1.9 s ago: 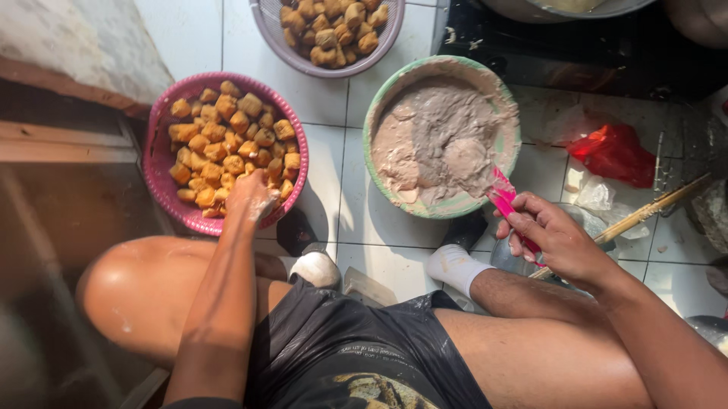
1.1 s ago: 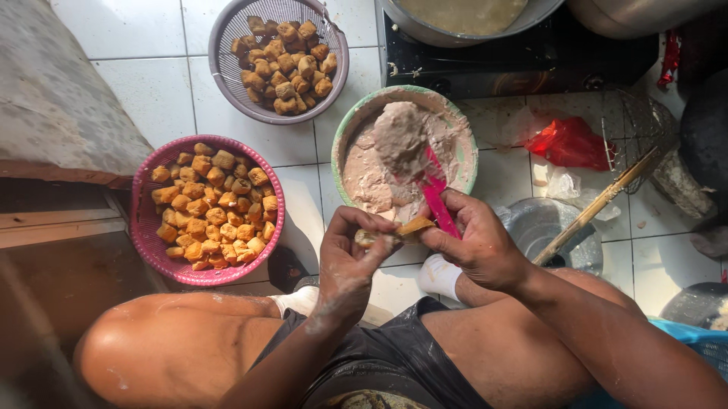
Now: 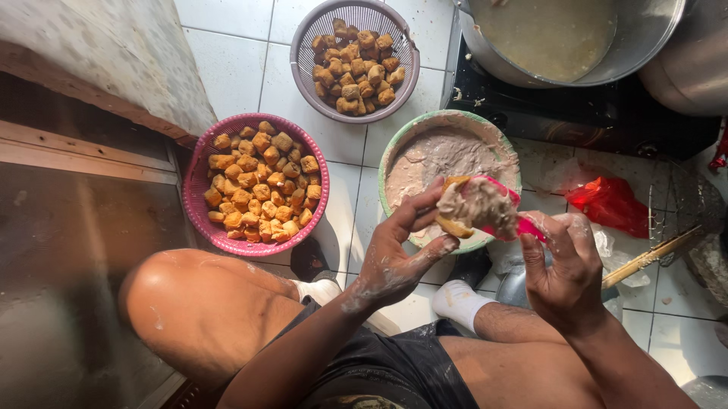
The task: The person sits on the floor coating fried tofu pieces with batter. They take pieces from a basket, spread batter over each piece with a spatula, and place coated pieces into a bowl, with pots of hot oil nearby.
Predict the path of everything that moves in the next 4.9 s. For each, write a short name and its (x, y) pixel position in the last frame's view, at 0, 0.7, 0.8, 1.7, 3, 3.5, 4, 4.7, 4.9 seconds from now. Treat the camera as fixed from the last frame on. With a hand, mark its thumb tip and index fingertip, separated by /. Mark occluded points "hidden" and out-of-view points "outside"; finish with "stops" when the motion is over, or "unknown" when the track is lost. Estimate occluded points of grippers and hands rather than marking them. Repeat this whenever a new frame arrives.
pink plastic spatula: (508, 216) (477, 212) (515, 184) (646, 170) (439, 202) (477, 203) (385, 187) (461, 203) (479, 207)
fried tofu piece: (453, 207) (406, 200) (397, 185) (489, 30) hidden hidden hidden hidden hidden
fried tofu piece: hidden hidden hidden hidden hidden (324, 188) (374, 232) (420, 222) (450, 220)
left hand: (451, 247)/(444, 191) (421, 219)/(408, 187) (408, 194)/(409, 182) (491, 44)/(486, 46) (315, 202)/(297, 184) (323, 193)/(316, 192) (375, 235)/(379, 220) (408, 217)/(424, 212) (444, 222)/(453, 210)
right hand: (523, 233)/(529, 215) (506, 241)/(503, 227) (532, 222)/(520, 209) (634, 208)/(603, 198) (444, 217)/(438, 219) (475, 217)/(476, 225) (385, 208)/(370, 214) (459, 232)/(448, 239) (442, 241)/(459, 235)

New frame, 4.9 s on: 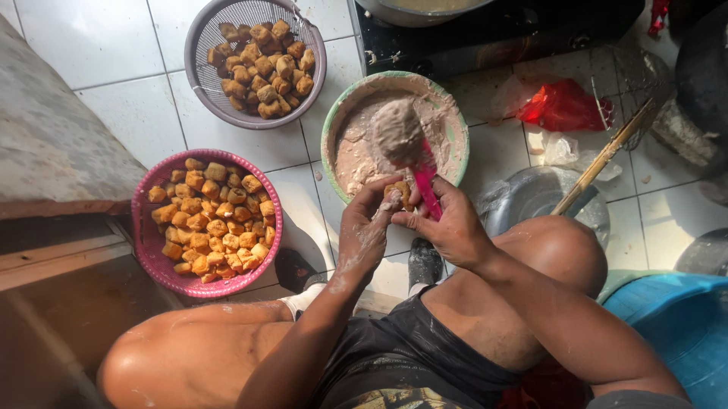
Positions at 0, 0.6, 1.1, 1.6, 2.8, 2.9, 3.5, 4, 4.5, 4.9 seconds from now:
pink plastic spatula: (420, 170) (437, 160) (429, 174) (453, 155) (468, 132) (457, 135) (425, 155) (418, 154) (437, 144) (420, 161)
fried tofu piece: (398, 193) (389, 184) (384, 177) (338, 151) hidden hidden hidden hidden hidden hidden
fried tofu piece: hidden hidden hidden hidden hidden hidden (406, 207) (400, 203) (403, 195) (396, 164)
left hand: (394, 196)/(399, 181) (375, 186)/(386, 183) (361, 186)/(372, 176) (345, 166)/(341, 153) (285, 215)/(269, 203) (277, 214)/(264, 206) (398, 205)/(401, 211) (403, 200)/(397, 214) (388, 188)/(399, 191) (395, 189)/(390, 179)
right hand: (396, 217)/(411, 205) (433, 195)/(427, 195) (448, 186)/(443, 165) (469, 176)/(465, 161) (481, 158)/(459, 168) (469, 169)/(447, 173) (410, 225)/(417, 199) (414, 216)/(414, 197) (428, 199)/(427, 189) (442, 191)/(422, 182)

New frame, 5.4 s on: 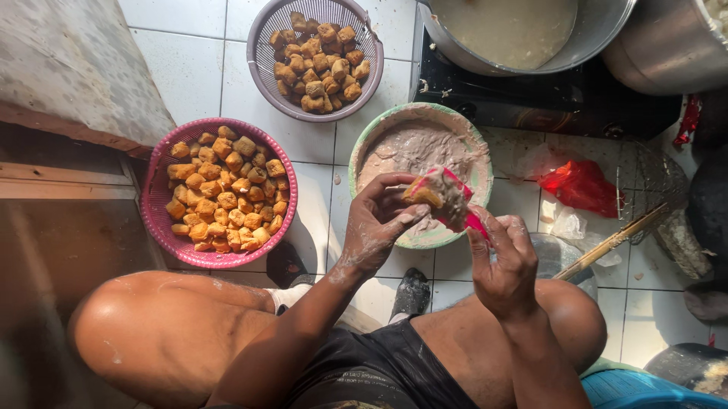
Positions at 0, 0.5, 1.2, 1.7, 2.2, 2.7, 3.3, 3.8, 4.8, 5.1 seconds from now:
pink plastic spatula: (461, 208) (506, 186) (413, 225) (413, 230) (427, 201) (444, 185) (446, 180) (429, 186) (519, 159) (530, 159)
fried tofu piece: (424, 194) (439, 100) hidden hidden hidden hidden hidden hidden hidden hidden
fried tofu piece: hidden hidden hidden hidden (405, 217) (410, 217) (416, 223) (395, 174) (406, 174) hidden
left hand: (420, 209)/(413, 178) (431, 95)/(443, 106) (243, 175)/(225, 163) (265, 197)/(249, 182) (396, 218)/(390, 202) (411, 226)/(402, 198) (406, 228)/(414, 222) (393, 183)/(395, 167) (420, 176)/(415, 170) (464, 40)/outside
right hand: (473, 227)/(475, 206) (508, 219)/(506, 205) (436, 249)/(433, 231) (420, 241)/(410, 242) (414, 233)/(418, 223) (420, 224)/(426, 219) (427, 225)/(430, 217) (443, 211)/(427, 203) (516, 190)/(511, 175) (523, 183)/(509, 171)

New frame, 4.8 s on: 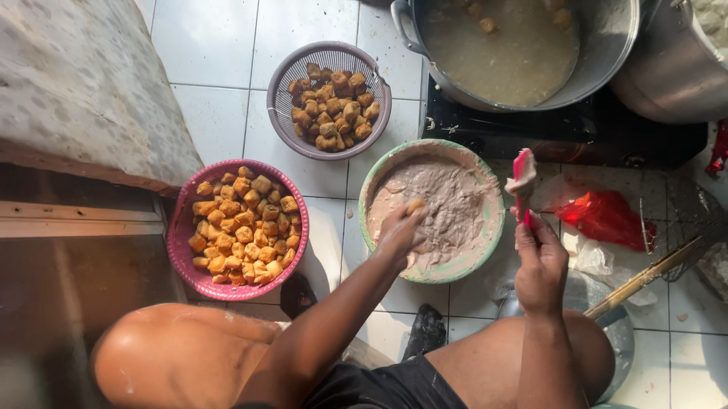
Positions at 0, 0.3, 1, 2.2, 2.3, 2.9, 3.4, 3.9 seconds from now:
pink plastic spatula: (523, 193) (534, 194) (427, 260) (457, 233) (459, 229) (443, 229) (455, 235) (421, 238)
fried tofu piece: hidden hidden hidden (422, 253) (418, 253) (406, 211) (414, 228) (392, 205)
left hand: (428, 210)/(424, 204) (459, 85)/(412, 43) (276, 250)/(263, 231) (426, 256)/(425, 238) (418, 255)/(423, 236) (407, 223)/(397, 196) (417, 247)/(401, 186) (385, 219)/(389, 179)
right hand: (522, 224)/(517, 210) (527, 217)/(514, 206) (446, 272)/(443, 268) (430, 263)/(436, 260) (435, 261)/(440, 257) (450, 249)/(434, 244) (463, 249)/(468, 233) (438, 257)/(438, 238)

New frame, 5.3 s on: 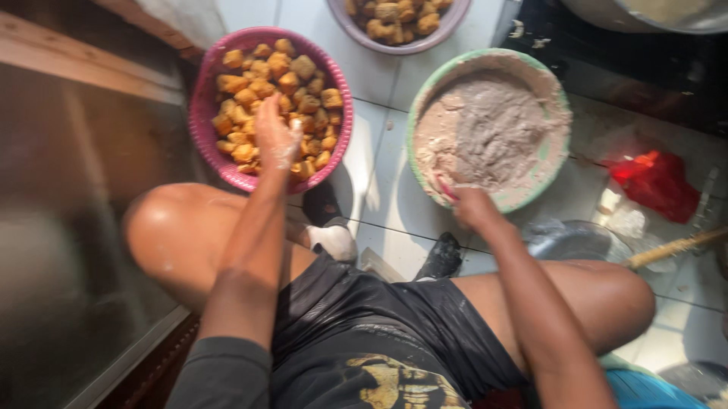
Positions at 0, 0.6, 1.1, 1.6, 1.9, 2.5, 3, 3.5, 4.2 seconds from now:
pink plastic spatula: (448, 190) (520, 160) (520, 161) (522, 161) (521, 160) (513, 160) (505, 170) (576, 152) (565, 153)
fried tofu piece: hidden hidden (488, 178) (479, 184) (468, 164) (486, 140) (449, 118) (429, 164) hidden
left hand: (296, 116)/(276, 88) (313, 118)/(305, 108) (470, 199)/(480, 191) (478, 190)/(477, 179) (461, 168)/(458, 168) (477, 173)/(471, 106) (444, 134)/(452, 85) (441, 166)/(440, 154) (377, 94)/(380, 79)
right hand: (457, 205)/(453, 200) (511, 184)/(510, 180) (489, 185)/(484, 180) (490, 188)/(485, 185) (489, 184)/(483, 183) (523, 182)/(526, 163) (514, 188)/(519, 171) (564, 178)/(548, 161) (560, 178)/(534, 166)

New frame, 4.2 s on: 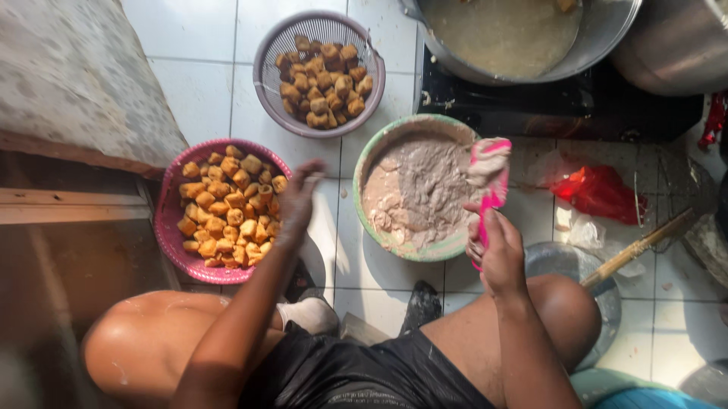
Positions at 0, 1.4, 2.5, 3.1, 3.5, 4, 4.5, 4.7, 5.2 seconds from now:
pink plastic spatula: (488, 191) (454, 205) (451, 207) (459, 219) (436, 216) (506, 194) (504, 192) (504, 189) (490, 192)
fried tofu piece: hidden (370, 214) (409, 196) (416, 204) (398, 196) (446, 98) hidden hidden hidden
left hand: (320, 173)/(321, 160) (380, 217)/(369, 211) (411, 203)/(403, 198) (420, 222)/(414, 191) (400, 213)/(393, 191) (433, 125)/(426, 111) (271, 190)/(258, 181) (269, 206)/(257, 193) (261, 195)/(248, 188)
right hand: (490, 213)/(468, 206) (431, 230)/(438, 227) (458, 230)/(435, 232) (470, 231)/(473, 212) (451, 236)/(452, 218) (501, 215)/(485, 204) (505, 212)/(479, 206) (503, 207)/(479, 203) (487, 211)/(470, 211)

